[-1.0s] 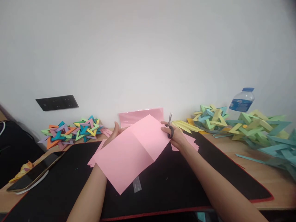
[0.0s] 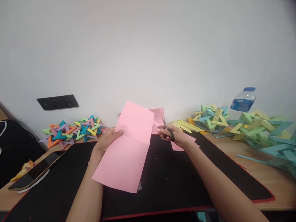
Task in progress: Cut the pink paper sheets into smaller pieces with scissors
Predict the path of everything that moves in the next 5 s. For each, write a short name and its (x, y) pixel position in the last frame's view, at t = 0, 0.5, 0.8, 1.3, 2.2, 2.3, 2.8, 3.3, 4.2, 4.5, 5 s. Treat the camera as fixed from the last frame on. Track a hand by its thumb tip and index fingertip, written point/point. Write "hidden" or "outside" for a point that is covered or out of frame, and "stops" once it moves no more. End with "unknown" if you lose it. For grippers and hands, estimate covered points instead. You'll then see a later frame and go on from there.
black-handled scissors: (167, 130) (160, 150) stops
right hand: (161, 130)/(158, 129) (161, 161)/(151, 158) (163, 161)/(152, 157) (162, 163)/(152, 159) (161, 163)/(153, 160) stops

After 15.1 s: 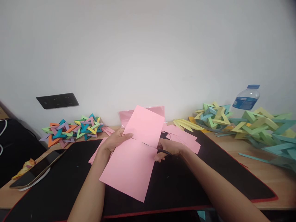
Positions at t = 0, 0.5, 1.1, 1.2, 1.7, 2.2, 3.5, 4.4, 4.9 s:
right hand: (155, 162)/(154, 159) (155, 161)/(154, 158) (155, 161)/(155, 159) (155, 161)/(155, 159) (155, 162)/(154, 159) (159, 167)/(147, 155) (158, 160)/(155, 159) (160, 160)/(157, 158) (160, 159)/(158, 158)

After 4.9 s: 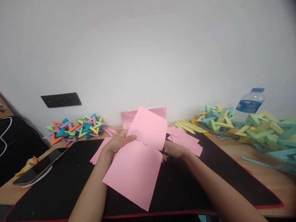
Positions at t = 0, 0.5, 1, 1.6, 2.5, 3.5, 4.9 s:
black-handled scissors: (163, 152) (163, 153) (164, 153) (165, 153) (166, 153) (167, 153) (164, 132)
pink paper sheet: (140, 154) (140, 155) (140, 155) (141, 156) (143, 155) (143, 153) (123, 109)
left hand: (139, 137)/(138, 140) (139, 137)/(139, 140) (139, 137)/(139, 140) (140, 137)/(140, 140) (140, 138)/(141, 140) (141, 136)/(141, 140) (124, 120)/(123, 122)
right hand: (161, 160)/(159, 159) (160, 160)/(156, 157) (160, 158)/(159, 158) (161, 156)/(159, 157) (162, 156)/(161, 157) (163, 154)/(161, 156) (156, 138)/(158, 132)

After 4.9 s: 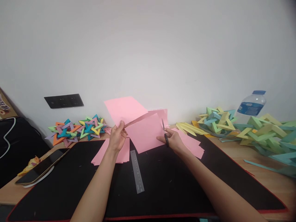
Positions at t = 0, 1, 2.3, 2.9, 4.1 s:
black-handled scissors: (165, 134) (173, 129) (167, 134) (161, 138) (161, 141)
pink paper sheet: (125, 110) (151, 122) (147, 139) (140, 127) (140, 127)
pink paper half-sheet: (146, 133) (158, 153) stops
left hand: (125, 121)/(124, 123) (147, 142)/(154, 137) (141, 141)/(142, 136) (136, 130)/(136, 124) (135, 130)/(136, 125)
right hand: (157, 139)/(159, 133) (163, 129)/(164, 126) (158, 134)/(159, 130) (152, 144)/(154, 137) (152, 144)/(153, 140)

